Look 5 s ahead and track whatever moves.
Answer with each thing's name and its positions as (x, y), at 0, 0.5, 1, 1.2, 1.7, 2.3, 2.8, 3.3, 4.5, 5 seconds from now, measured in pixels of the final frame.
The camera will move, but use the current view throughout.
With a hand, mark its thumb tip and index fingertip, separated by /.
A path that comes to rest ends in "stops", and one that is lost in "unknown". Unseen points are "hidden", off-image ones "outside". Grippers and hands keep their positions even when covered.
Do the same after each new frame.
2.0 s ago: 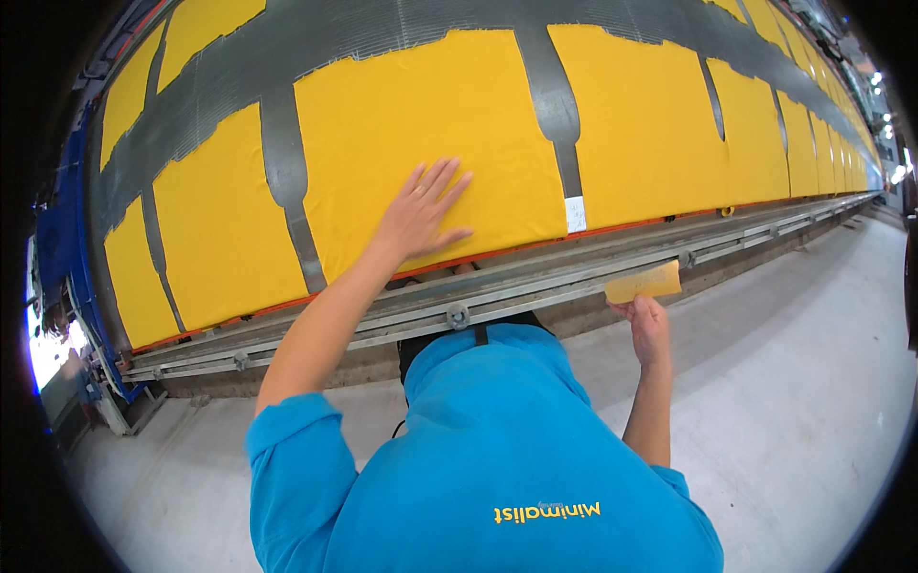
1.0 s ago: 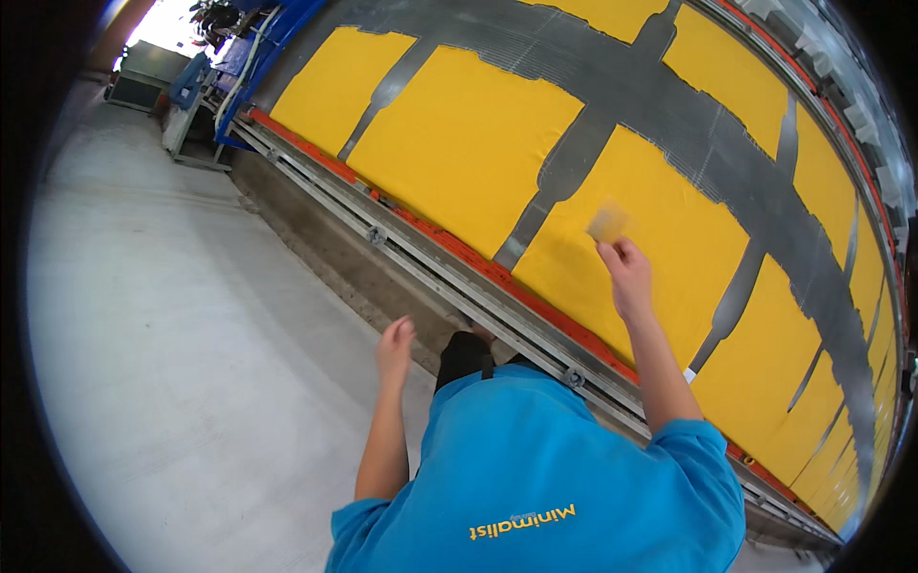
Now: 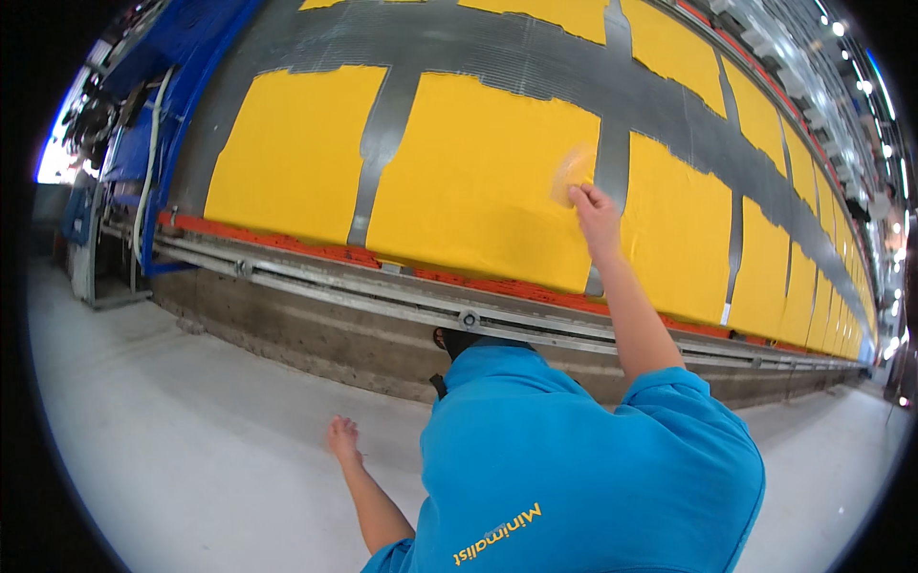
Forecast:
small yellow plastic scraper: (571, 176) (549, 113) (569, 76) (509, 101) (507, 271) (404, 217) (414, 144) (386, 119) (248, 237) (316, 106)
left hand: (337, 416)/(344, 416) (350, 406)/(356, 411) (352, 356)/(353, 358) (351, 372)/(353, 376) (348, 367)/(352, 372) (333, 371)/(338, 376) (348, 399)/(354, 403) (335, 392)/(342, 394) (250, 371)/(259, 375) (221, 340)/(230, 345)
right hand: (573, 192)/(572, 195) (564, 110)/(565, 109) (562, 95)/(561, 94) (535, 103)/(534, 104) (540, 268)/(533, 263) (435, 224)/(427, 222) (432, 147)/(423, 147) (400, 126)/(399, 121) (268, 230)/(266, 227) (328, 107)/(331, 102)

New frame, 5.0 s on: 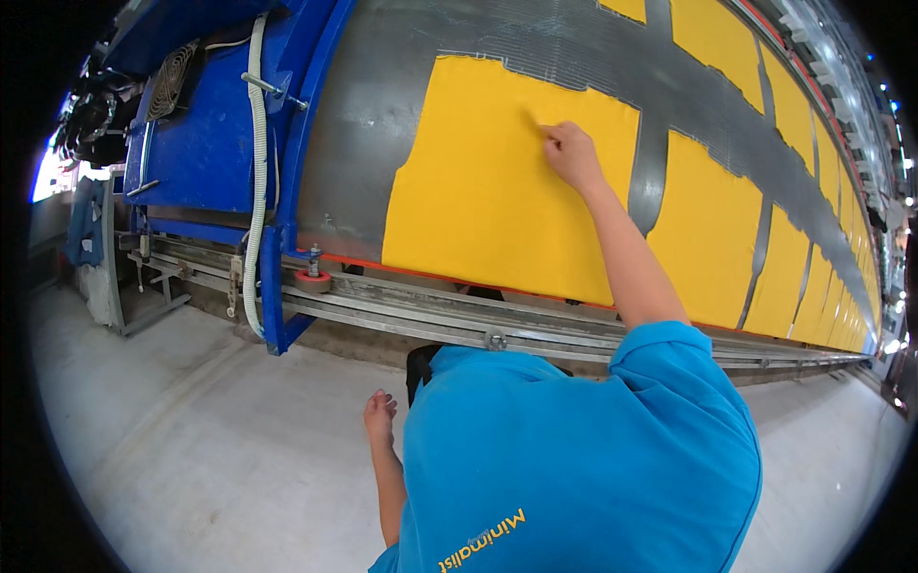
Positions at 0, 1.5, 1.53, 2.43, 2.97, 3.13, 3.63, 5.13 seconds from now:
small yellow plastic scraper: (536, 123) (648, 148) (640, 149) (600, 98) (532, 282) (542, 195) (432, 153) (108, 299)
left hand: (380, 390)/(384, 390) (375, 378)/(378, 378) (378, 381)/(381, 381) (382, 386)/(385, 387) (391, 394)/(394, 394) (388, 397)/(391, 398) (361, 404)/(367, 403) (110, 305)/(112, 303)
right hand: (562, 133)/(558, 125) (654, 175)/(648, 157) (647, 175)/(639, 157) (620, 120)/(610, 106) (563, 297)/(547, 288) (567, 219)/(554, 205) (457, 173)/(453, 167) (106, 304)/(110, 306)

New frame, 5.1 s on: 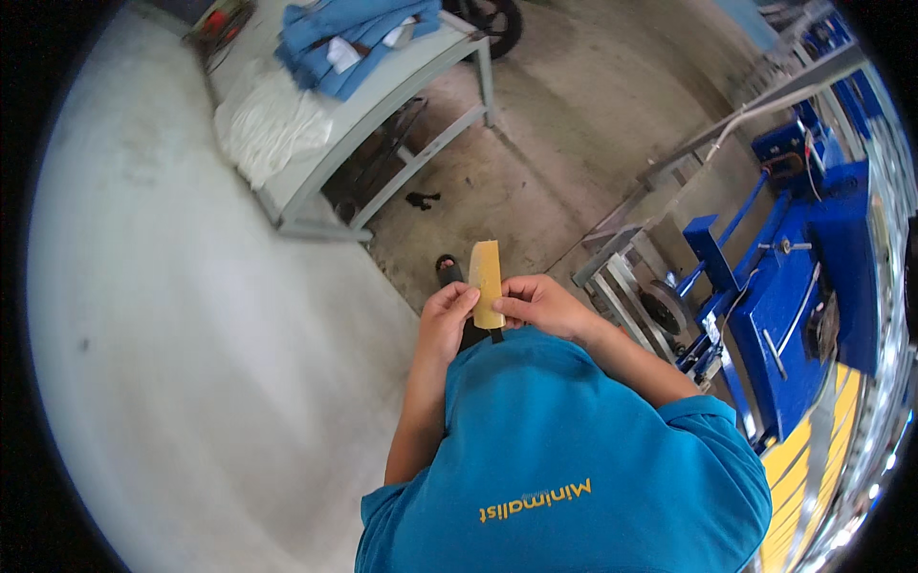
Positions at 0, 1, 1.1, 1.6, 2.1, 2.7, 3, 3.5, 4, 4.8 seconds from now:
small yellow plastic scraper: (486, 284) hidden hidden (731, 14) (791, 34) (837, 109) (859, 156) (879, 224) (866, 308) (848, 360)
left hand: (471, 291)/(478, 293) (615, 29)/(616, 30) (630, 18)/(631, 19) outside/(709, 4) outside (805, 93)/(799, 94) (826, 131)/(820, 130) (840, 186)/(836, 183) (858, 256)/(856, 251) (863, 290)/(862, 286)
right hand: (497, 303)/(497, 312) (623, 37)/(621, 37) (636, 30)/(634, 31) (734, 15)/(731, 17) (793, 37)/(790, 36) (836, 107)/(835, 110) (861, 156)/(858, 160) (879, 224)/(877, 226) (867, 304)/(864, 307) (850, 350)/(849, 355)

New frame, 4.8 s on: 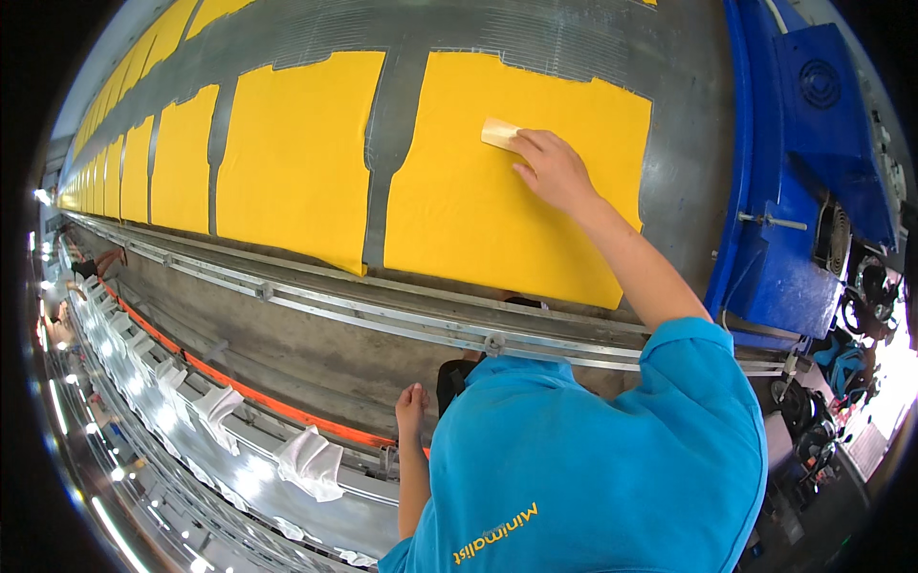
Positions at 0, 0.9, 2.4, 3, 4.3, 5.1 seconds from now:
small yellow plastic scraper: (505, 136) (497, 155) (594, 225) (401, 206) (310, 89) (281, 79)
left hand: (416, 386)/(423, 389) (464, 379)/(460, 375) (451, 304)/(440, 280) (395, 413)/(401, 416) (250, 356)/(258, 359) (217, 304)/(224, 307)
right hand: (519, 161)/(516, 145) (519, 157)/(518, 150) (611, 235)/(610, 229) (421, 204)/(419, 195) (287, 85)/(297, 75) (288, 90)/(292, 84)

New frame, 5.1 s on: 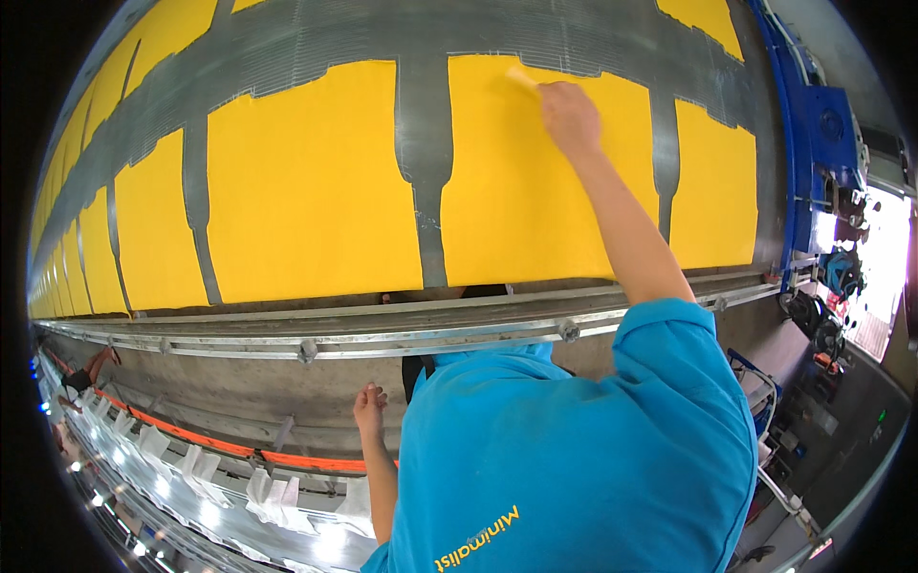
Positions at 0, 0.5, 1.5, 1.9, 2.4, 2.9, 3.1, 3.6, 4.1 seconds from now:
small yellow plastic scraper: (524, 80) (565, 87) (462, 113) (331, 77) (370, 146) (257, 99) (269, 92) (240, 163) (256, 199)
left hand: (370, 385)/(376, 384) (374, 384)/(380, 384) (384, 404)/(390, 403) (397, 421)/(405, 420) (354, 428)/(364, 430) (280, 395)/(288, 393) (304, 387)/(314, 386) (293, 395)/(302, 395) (315, 393)/(324, 393)
right hand: (549, 98)/(545, 91) (581, 109)/(577, 105) (478, 135)/(472, 129) (355, 88)/(352, 84) (387, 150)/(391, 146) (279, 107)/(277, 102) (288, 98)/(286, 94) (251, 157)/(249, 155) (271, 205)/(269, 201)

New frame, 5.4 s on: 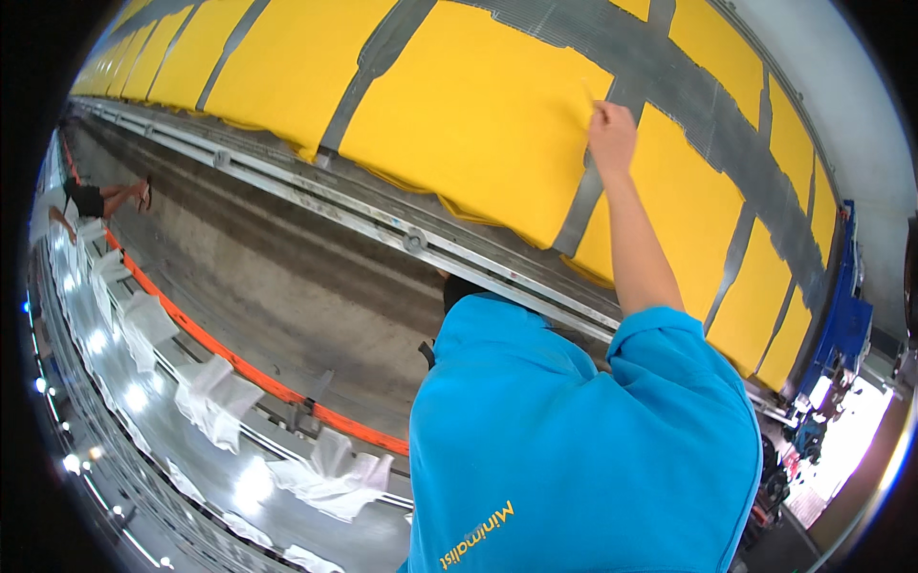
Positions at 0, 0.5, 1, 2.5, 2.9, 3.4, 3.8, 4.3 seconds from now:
small yellow plastic scraper: (590, 96) (563, 33) (492, 11) (342, 34) outside outside outside outside
left hand: (418, 402)/(417, 400) (318, 345)/(323, 343) (337, 372)/(342, 374) unknown
right hand: (597, 111)/(598, 106) (565, 46)/(565, 42) (505, 28)/(501, 23) (343, 41)/(349, 38) (382, 4)/(384, 0) (382, 13)/(381, 9) outside outside

